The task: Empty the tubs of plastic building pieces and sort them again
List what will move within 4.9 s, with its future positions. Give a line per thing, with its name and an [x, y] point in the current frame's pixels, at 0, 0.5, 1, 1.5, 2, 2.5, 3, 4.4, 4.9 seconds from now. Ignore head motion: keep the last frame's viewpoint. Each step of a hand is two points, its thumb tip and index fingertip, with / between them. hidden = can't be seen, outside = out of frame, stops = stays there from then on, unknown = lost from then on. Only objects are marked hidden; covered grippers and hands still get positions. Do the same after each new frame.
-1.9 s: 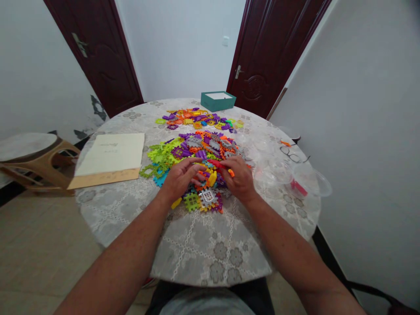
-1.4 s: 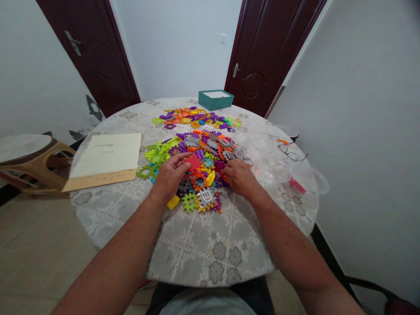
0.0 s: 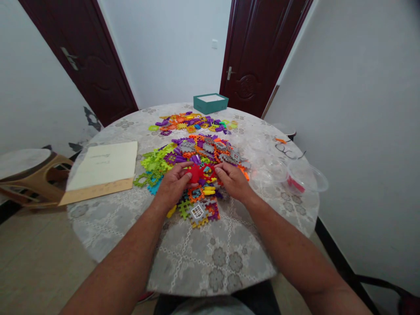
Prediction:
stack of red building pieces: [194, 173] [186, 168] [175, 163] [179, 164] [187, 165] [197, 175] [188, 171] [194, 171] [197, 171]
left hand: [195, 174]/[194, 164] [186, 170]/[184, 158] [174, 166]/[171, 154] [180, 165]/[177, 155] [189, 170]/[186, 156] [200, 180]/[199, 164] [192, 175]/[189, 158] [196, 175]/[194, 162] [199, 175]/[195, 161]
right hand: [216, 169]/[213, 172] [211, 178]/[207, 178] [222, 181]/[222, 181] [220, 180]/[220, 181] [222, 169]/[222, 169] [212, 171]/[211, 174] [224, 177]/[219, 178] [214, 173]/[211, 168] [208, 179]/[203, 177]

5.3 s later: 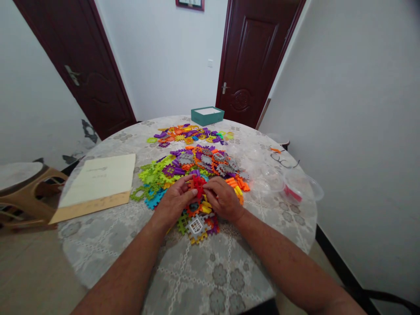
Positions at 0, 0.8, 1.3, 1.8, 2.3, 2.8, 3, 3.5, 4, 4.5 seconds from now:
stack of red building pieces: [198, 186] [199, 186] [263, 160] [308, 179] [302, 184] [296, 190] stops
orange square frame piece: hidden hidden [221, 201] [221, 201] [221, 201] [223, 201] [251, 184] [239, 198] [237, 200] [232, 197]
left hand: [200, 190]/[197, 175] [201, 191]/[199, 175] [186, 179]/[186, 172] [176, 178]/[178, 173] [174, 178]/[177, 173] [176, 178]/[179, 174] [177, 179]/[180, 175] [178, 179]/[181, 175] [179, 179]/[182, 176] [194, 187]/[194, 182]
right hand: [206, 191]/[201, 190] [199, 190]/[202, 179] [266, 164]/[267, 154] [308, 181]/[308, 174] [280, 187]/[277, 180] [224, 207]/[217, 192] [249, 192]/[249, 176] [242, 207]/[236, 191] [237, 207]/[236, 192] [235, 206]/[232, 187]

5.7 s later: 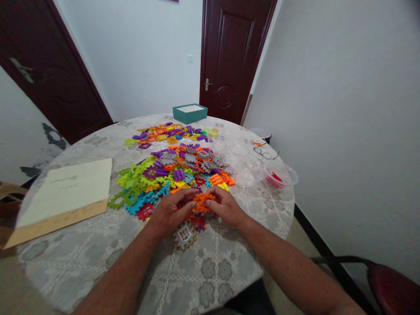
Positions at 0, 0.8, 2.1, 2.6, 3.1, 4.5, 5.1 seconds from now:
orange square frame piece: [203, 202] [251, 168] [239, 180] stops
left hand: [197, 204]/[200, 192] [175, 187]/[177, 183] [173, 186]/[175, 182] [172, 186]/[174, 182] [172, 185]/[173, 181] [168, 184]/[171, 181] [165, 184]/[168, 181]
right hand: [204, 203]/[206, 199] [255, 168]/[253, 165] [242, 171]/[242, 168] [241, 176]/[239, 173] [243, 171]/[242, 169] [222, 191]/[220, 185] [216, 187]/[218, 191]

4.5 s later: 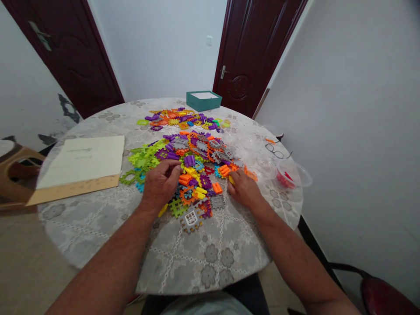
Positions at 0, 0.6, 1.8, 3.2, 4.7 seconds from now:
yellow ridged building pieces: [231, 179] [229, 185] [201, 191] [206, 177] [269, 137]
left hand: [179, 168]/[182, 165] [177, 167]/[179, 164] [179, 168]/[181, 164] [201, 185]/[203, 177] [184, 170]/[184, 164]
right hand: [230, 182]/[228, 177] [225, 177]/[226, 182] [204, 196]/[196, 191] [203, 176]/[198, 174] [268, 141]/[267, 134]

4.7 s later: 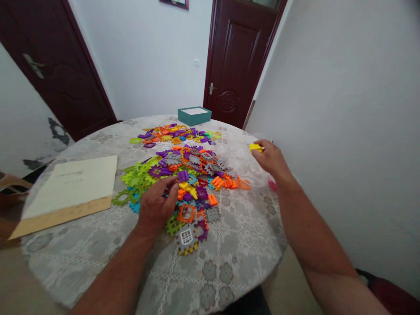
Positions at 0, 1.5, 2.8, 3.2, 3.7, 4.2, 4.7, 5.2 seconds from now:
yellow ridged building pieces: [255, 148] [256, 165] stops
orange ridged building piece: [219, 182] [223, 187] [237, 159] [238, 152] [234, 165] stops
left hand: [177, 186]/[177, 180] [161, 180]/[164, 175] [169, 183]/[171, 179] [166, 182]/[169, 179] [168, 183]/[170, 178] [171, 184]/[172, 179] stops
right hand: [255, 151]/[254, 144] [224, 193]/[224, 187] [234, 163]/[235, 159] [237, 157]/[240, 155] [216, 181]/[214, 177] [236, 163]/[232, 162] [248, 187]/[241, 177] [250, 184]/[243, 179]

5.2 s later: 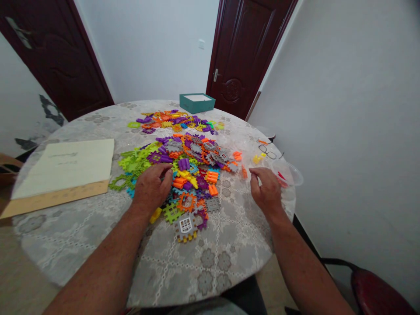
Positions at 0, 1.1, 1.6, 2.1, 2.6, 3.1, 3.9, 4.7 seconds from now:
orange square frame piece: [244, 172] [244, 172] [245, 136] [237, 152] stops
clear plastic tub: [251, 171] [251, 171] [245, 135] [248, 132] [262, 174] [260, 176] [245, 177] [249, 172]
left hand: [171, 171]/[173, 167] [173, 172]/[173, 168] [172, 172]/[173, 168] [172, 172]/[173, 168] [173, 172]/[174, 168] [173, 172]/[174, 169] [177, 175]/[178, 171] [184, 174]/[185, 170]
right hand: [253, 176]/[247, 171] [250, 183]/[248, 183] [259, 142]/[258, 143] [262, 139]/[263, 140] [260, 174]/[257, 173] [257, 177]/[255, 170] [239, 181]/[234, 174] [228, 176]/[226, 171]

